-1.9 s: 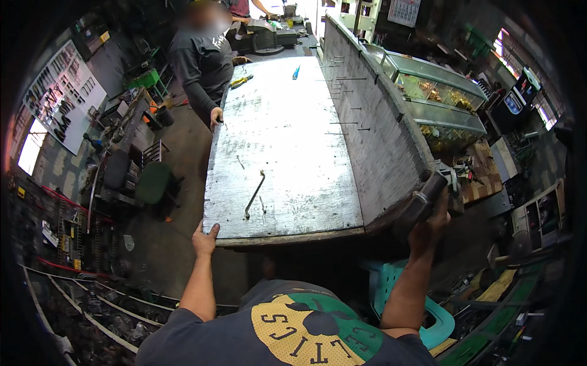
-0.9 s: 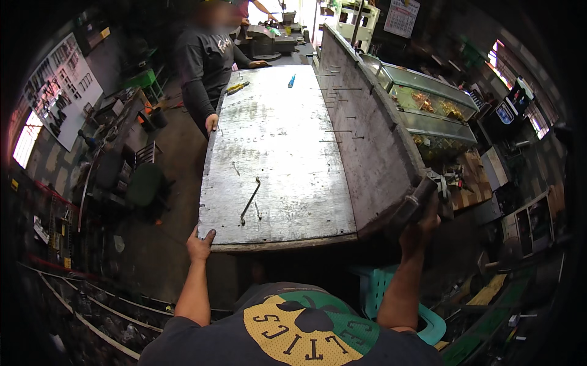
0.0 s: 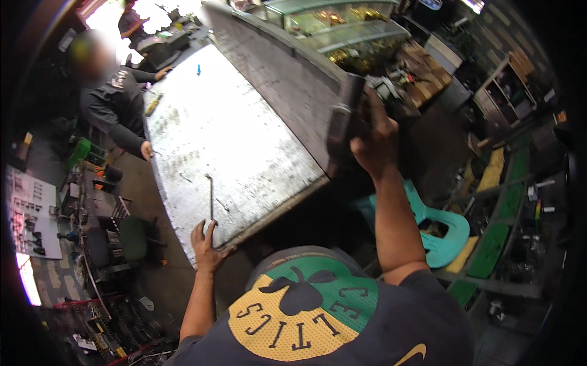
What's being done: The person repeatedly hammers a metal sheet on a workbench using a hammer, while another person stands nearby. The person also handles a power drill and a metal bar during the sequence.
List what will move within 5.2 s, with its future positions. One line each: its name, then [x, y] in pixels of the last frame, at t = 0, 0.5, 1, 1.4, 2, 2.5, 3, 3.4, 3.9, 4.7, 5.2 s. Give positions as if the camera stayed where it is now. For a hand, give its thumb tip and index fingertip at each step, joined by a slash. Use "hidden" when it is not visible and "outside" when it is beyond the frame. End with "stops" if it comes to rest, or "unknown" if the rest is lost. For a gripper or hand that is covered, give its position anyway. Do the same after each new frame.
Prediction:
claw hammer with blue handle: [345, 124] [365, 132] [367, 207] [358, 203] [365, 242] [354, 202] [341, 218] [323, 197] [320, 192] [324, 187] [296, 176]
dark gray wooden panel with protruding nails: [280, 87] [291, 60] [354, 101] [340, 99] [271, 70] [247, 65] [244, 67] [242, 69] [249, 65] [252, 70] [263, 70]
left hand: [232, 247]/[214, 222] [351, 103]/[340, 69] [351, 99]/[320, 74] [347, 113]/[326, 75] [356, 117]/[351, 73] [361, 118]/[352, 77] [365, 119]/[355, 81] [363, 117]/[352, 80] [371, 88]/[355, 77] [362, 82]/[349, 74] [361, 94]/[354, 70]
right hand: [353, 118]/[359, 87] [359, 139]/[379, 111] [365, 193]/[359, 197] [353, 186]/[348, 193] [355, 247]/[351, 240] [353, 214]/[352, 209] [343, 223]/[342, 214] [320, 200]/[326, 200] [316, 201]/[325, 201] [313, 190]/[315, 187] [301, 185]/[303, 177]

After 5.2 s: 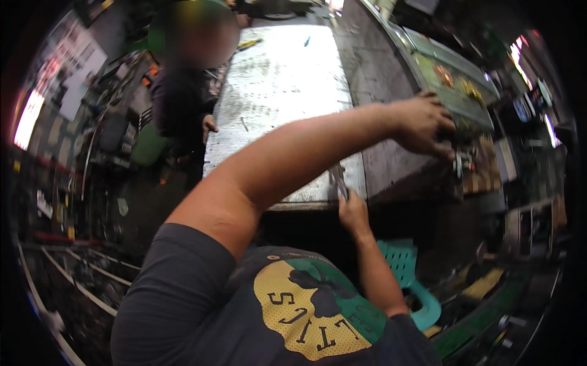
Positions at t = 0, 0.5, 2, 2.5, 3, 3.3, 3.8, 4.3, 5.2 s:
dark gray wooden panel with protruding nails: [385, 87] [370, 77] [372, 85] [376, 77] [373, 74] [374, 70] [376, 74] stops
left hand: [446, 160]/[450, 137] [454, 170]/[460, 152] [191, 170]/[190, 176] [220, 180]/[216, 173] [221, 179]/[217, 174] [221, 182]/[227, 182] [230, 186]/[234, 182] [227, 186]/[229, 179] [224, 219]/[216, 188]
right hand: [341, 196]/[346, 191] [396, 200]/[409, 195] [441, 175]/[464, 171] [437, 170]/[463, 166] [437, 170]/[461, 166] [443, 174]/[466, 170] [454, 177]/[479, 177] [452, 179]/[475, 182] [447, 179]/[469, 179]

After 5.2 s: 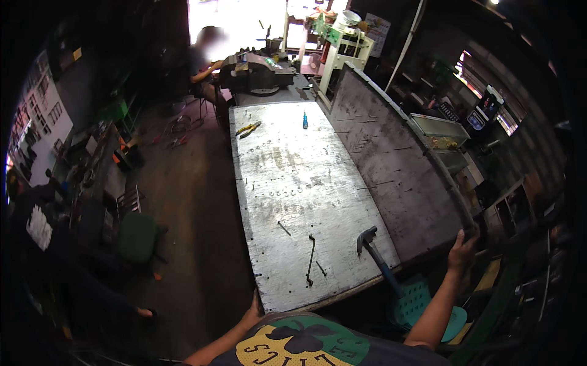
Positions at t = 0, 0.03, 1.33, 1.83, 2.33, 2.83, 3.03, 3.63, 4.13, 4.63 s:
dark gray wooden panel with protruding nails: [396, 163] [395, 163] [411, 172] [441, 167] [437, 180] [425, 180] [419, 175] [432, 183] [431, 183] [444, 186]
left hand: [275, 315]/[255, 288] [274, 314]/[254, 287] [317, 270]/[306, 248] [440, 174]/[422, 160] [443, 176]/[425, 162] [441, 174]/[408, 158] [442, 173]/[407, 158] [442, 172]/[408, 155] [445, 173]/[407, 156] [402, 253]/[393, 235]
right hand: [463, 230]/[475, 224] [463, 231]/[475, 225] [459, 229]/[472, 220] [441, 239]/[460, 219] [425, 250]/[443, 226] [425, 246]/[434, 226] [426, 245]/[432, 226] [470, 233]/[462, 221] [467, 228]/[458, 225] [470, 228]/[458, 226]

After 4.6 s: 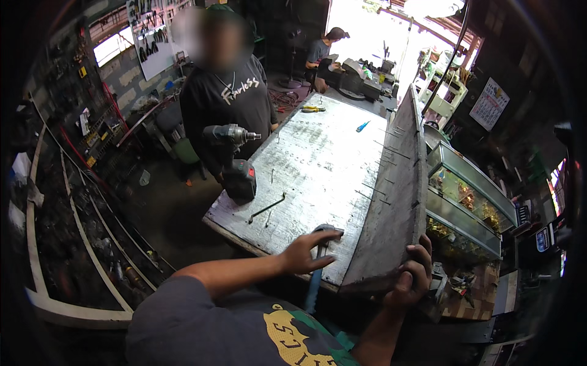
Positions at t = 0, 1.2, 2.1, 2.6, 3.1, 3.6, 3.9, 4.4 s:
dark gray wooden panel with protruding nails: [396, 188] [389, 197] [388, 209] [388, 181] [394, 192] [393, 168] [381, 163] [395, 182]
left hand: [331, 259]/[335, 233] [217, 204]/[220, 210] [220, 216]/[217, 210] [224, 216]/[223, 201] [250, 233]/[254, 227] [202, 194]/[198, 188] [143, 145]/[129, 138] [205, 210]/[206, 204]
right hand: [408, 273]/[402, 268] [402, 264]/[405, 274] [399, 275]/[410, 272] [409, 282]/[413, 285] [416, 285]/[419, 288] [424, 272]/[427, 270] [416, 257]/[422, 256] [429, 285]/[435, 285]

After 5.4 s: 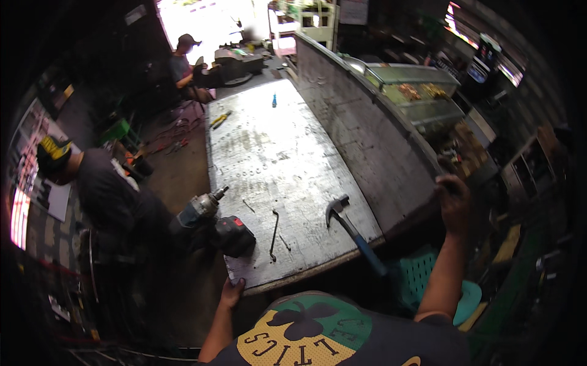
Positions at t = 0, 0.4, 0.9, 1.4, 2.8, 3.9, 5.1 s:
dark gray wooden panel with protruding nails: [362, 137] [354, 135] [345, 125] [349, 121] [346, 107] [330, 96] [307, 79]
left hand: [244, 278]/[239, 271] [238, 282]/[240, 280] [213, 311]/[203, 308] [167, 276]/[162, 273] [318, 48]/[328, 41] stops
right hand: [434, 187]/[439, 178] [441, 178]/[445, 164] [437, 174]/[452, 155] [436, 175]/[464, 161] [293, 111]/[331, 75] [205, 174]/[206, 185] [216, 142]/[219, 152]

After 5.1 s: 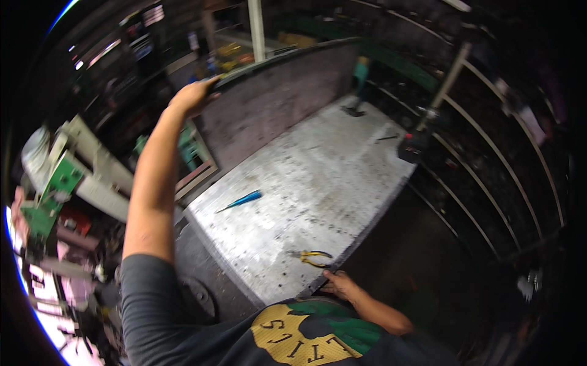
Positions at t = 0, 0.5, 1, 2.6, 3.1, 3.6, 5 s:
claw hammer with blue handle: [357, 102] [357, 102] [357, 102] [357, 102] [357, 102] [357, 102] [344, 116]
dark gray wooden panel with protruding nails: [275, 105] [267, 104] [272, 108] [288, 98] [293, 95] [294, 90] [281, 92]
left hand: [218, 95]/[222, 74] [223, 93]/[225, 74] [217, 93]/[221, 72] [209, 94]/[215, 75] [207, 94]/[209, 78] [205, 97]/[204, 80] [210, 96]/[207, 81]
right hand: [324, 271]/[324, 271] [366, 266]/[349, 269] [351, 261]/[330, 257] [410, 273]/[402, 282] [403, 191]/[391, 195] [404, 187]/[389, 191] [346, 121]/[347, 120]

